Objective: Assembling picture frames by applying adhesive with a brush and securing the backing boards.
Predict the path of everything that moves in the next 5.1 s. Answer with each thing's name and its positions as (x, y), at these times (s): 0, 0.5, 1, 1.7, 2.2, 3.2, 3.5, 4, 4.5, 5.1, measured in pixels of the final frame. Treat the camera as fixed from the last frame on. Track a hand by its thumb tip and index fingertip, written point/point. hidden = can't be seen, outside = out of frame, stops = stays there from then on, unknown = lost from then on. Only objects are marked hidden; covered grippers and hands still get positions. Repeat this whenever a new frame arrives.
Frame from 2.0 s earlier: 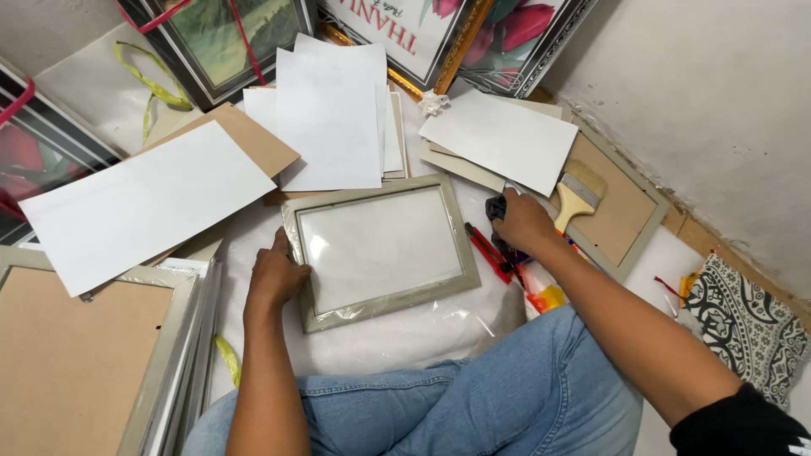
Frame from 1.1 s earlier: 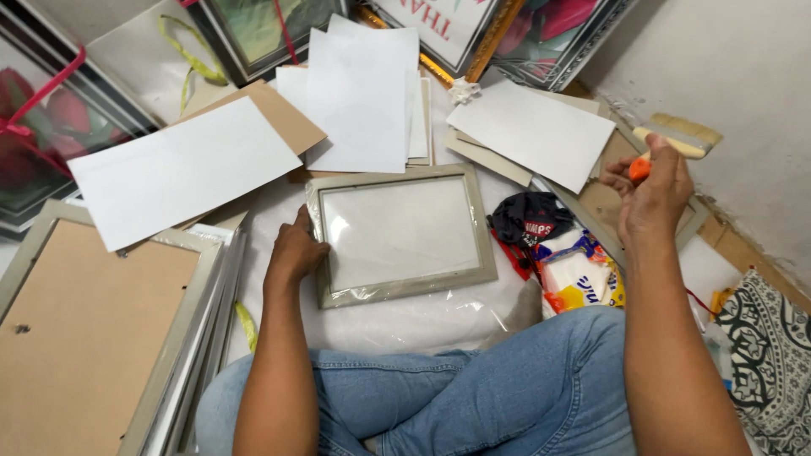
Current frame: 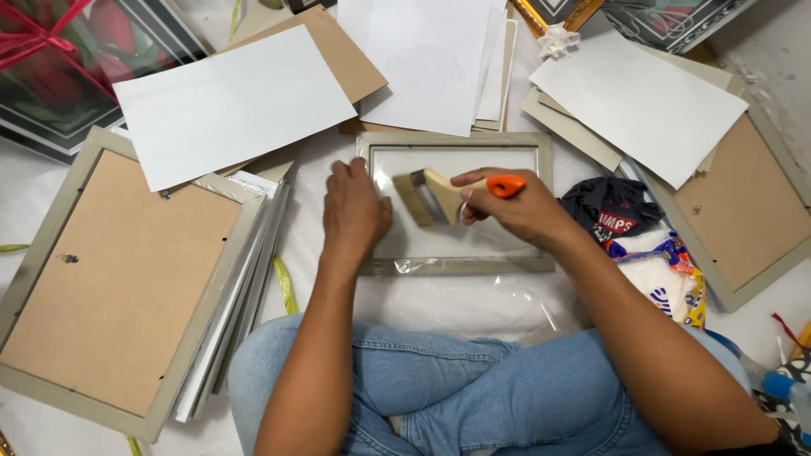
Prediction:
paintbrush with orange-tipped wooden handle: (446, 196) (503, 185) (529, 224) (454, 211) (407, 228) (543, 183) (550, 143) (406, 201) (403, 170) (473, 182)
left hand: (384, 203)/(360, 163) (511, 350)/(490, 310) (501, 337)/(474, 316) (373, 164)/(351, 132) (359, 168)/(344, 156) (359, 169)/(343, 160) (364, 182)/(344, 172) (365, 189)/(351, 183) stops
right hand: (466, 194)/(457, 180) (510, 159)/(502, 159) (519, 200)/(513, 181) (477, 171)/(462, 179) (434, 218)/(421, 216) (554, 168)/(549, 178) (553, 143)/(549, 143) (422, 179)/(421, 185) (426, 155)/(426, 155) (499, 173)/(492, 173)

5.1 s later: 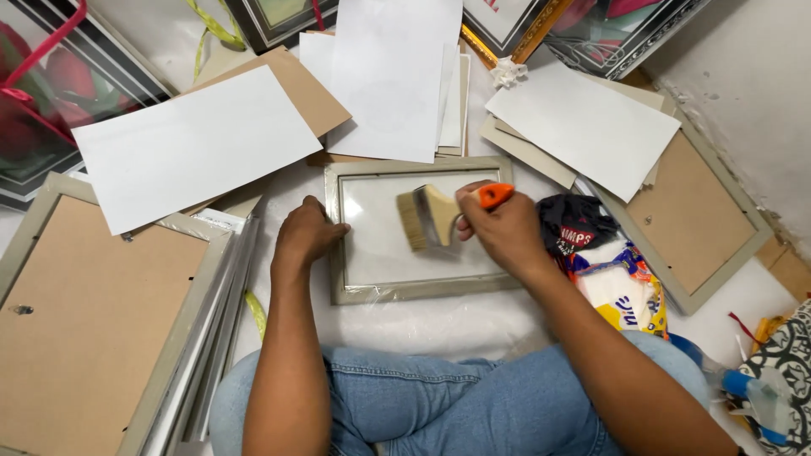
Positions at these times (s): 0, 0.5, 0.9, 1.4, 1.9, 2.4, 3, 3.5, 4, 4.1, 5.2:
paintbrush with orange-tipped wooden handle: (442, 212) (514, 207) (469, 225) (516, 178) (515, 175) (375, 192) (485, 215) (389, 249) (502, 225) (475, 244) (535, 189)
right hand: (466, 201)/(460, 201) (525, 203)/(524, 209) (484, 225)/(477, 220) (523, 165)/(530, 180) (521, 165)/(527, 172) (368, 189)/(380, 190) (497, 203)/(497, 205) (403, 242)/(403, 236) (513, 224)/(513, 218) (486, 238)/(485, 234) (548, 181)/(551, 187)

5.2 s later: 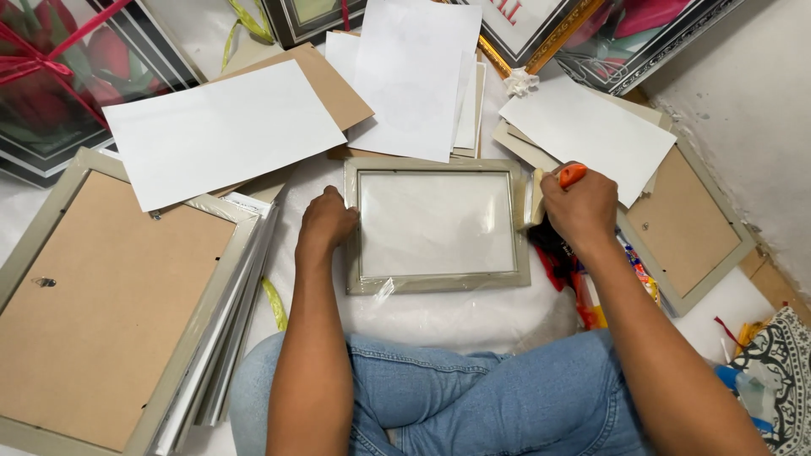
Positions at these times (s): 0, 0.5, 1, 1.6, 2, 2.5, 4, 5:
paintbrush with orange-tipped wooden handle: (542, 190) (379, 177) (539, 199) (404, 235) (529, 234) (554, 214) (641, 242) (641, 242)
crumpled white tissue: (520, 82) (520, 82) (520, 82) (520, 82) (520, 82) (520, 82) (520, 82) (527, 61)
left hand: (351, 210)/(339, 208) (354, 209)/(338, 209) (353, 209)/(339, 206) (354, 207)/(339, 206) (355, 207)/(341, 207) (357, 208)/(340, 211) (357, 205)/(340, 207) (367, 174)/(360, 176)
right hand: (555, 183)/(557, 189) (383, 171)/(386, 171) (555, 188)/(554, 193) (410, 232)/(410, 230) (540, 229)/(538, 229) (572, 204)/(565, 202) (570, 224)/(555, 188) (517, 85)/(525, 65)

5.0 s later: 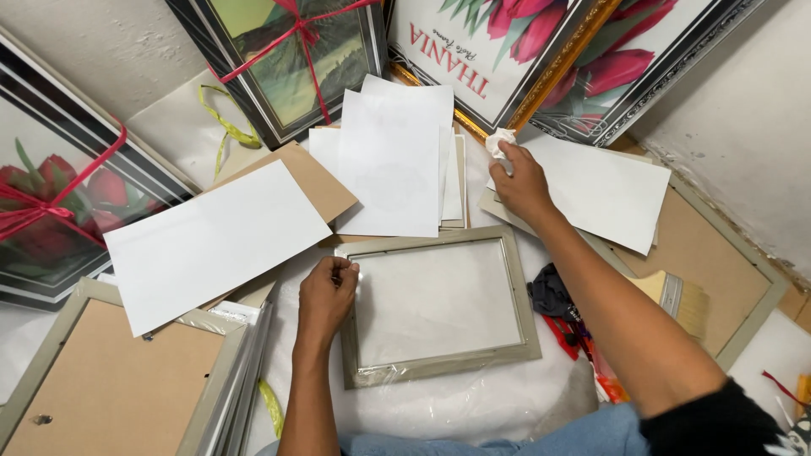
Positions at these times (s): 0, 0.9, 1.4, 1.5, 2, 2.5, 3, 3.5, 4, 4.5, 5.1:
crumpled white tissue: (499, 142) (452, 300) (450, 308) (453, 311) (475, 304) (484, 273) (481, 259) (451, 266) (451, 273) (495, 254) (354, 282)
left hand: (354, 269)/(350, 270) (448, 300)/(447, 298) (450, 293)/(441, 294) (451, 296)/(444, 298) (361, 289)/(345, 280) (351, 297)/(332, 283) (339, 296)/(334, 281) stops
right hand: (492, 166)/(499, 145) (459, 312)/(456, 287) (449, 309)/(452, 304) (447, 310)/(454, 306) (482, 311)/(482, 303) (490, 282)/(487, 273) (482, 280)/(481, 263) (444, 284)/(457, 260) (463, 288)/(460, 273) (502, 265)/(499, 258) (358, 294)/(357, 279)

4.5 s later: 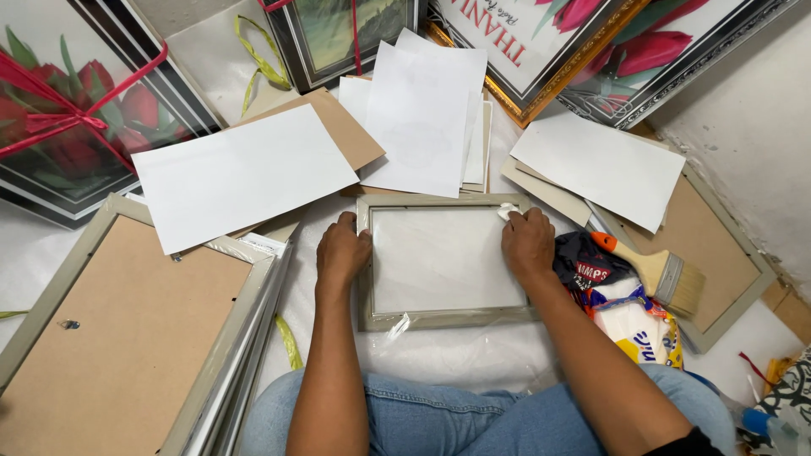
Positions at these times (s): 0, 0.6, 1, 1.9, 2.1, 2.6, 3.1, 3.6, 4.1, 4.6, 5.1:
crumpled white tissue: (508, 212) (371, 225) (500, 226) (409, 248) (384, 268) (384, 253) (385, 272) (386, 269) (390, 269) (382, 270) (389, 266)
right hand: (513, 223)/(510, 217) (372, 237)/(371, 223) (500, 239)/(500, 231) (424, 261)/(412, 252) (398, 273)/(384, 264) (397, 255)/(384, 250) (387, 265)/(393, 267) (377, 259)/(393, 260) (381, 259)/(394, 257) (389, 269)/(378, 262) (382, 268)/(389, 255)

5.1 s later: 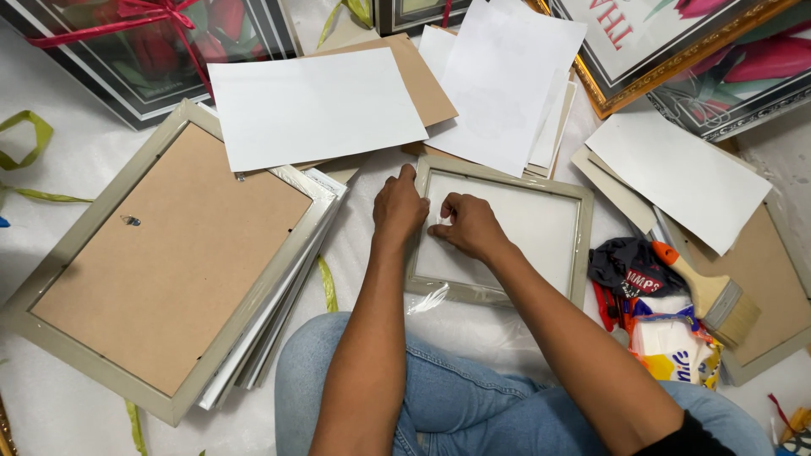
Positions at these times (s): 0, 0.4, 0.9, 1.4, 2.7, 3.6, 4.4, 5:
crumpled white tissue: (444, 233) (446, 234) (435, 231) (431, 224) (434, 224) (433, 233) (429, 246) (420, 269)
right hand: (437, 233)/(445, 222) (441, 230)/(447, 220) (434, 224)/(446, 220) (430, 226)/(441, 221) (435, 213)/(447, 214) (435, 225)/(445, 222) (436, 259)/(436, 253) (431, 276)/(429, 275)

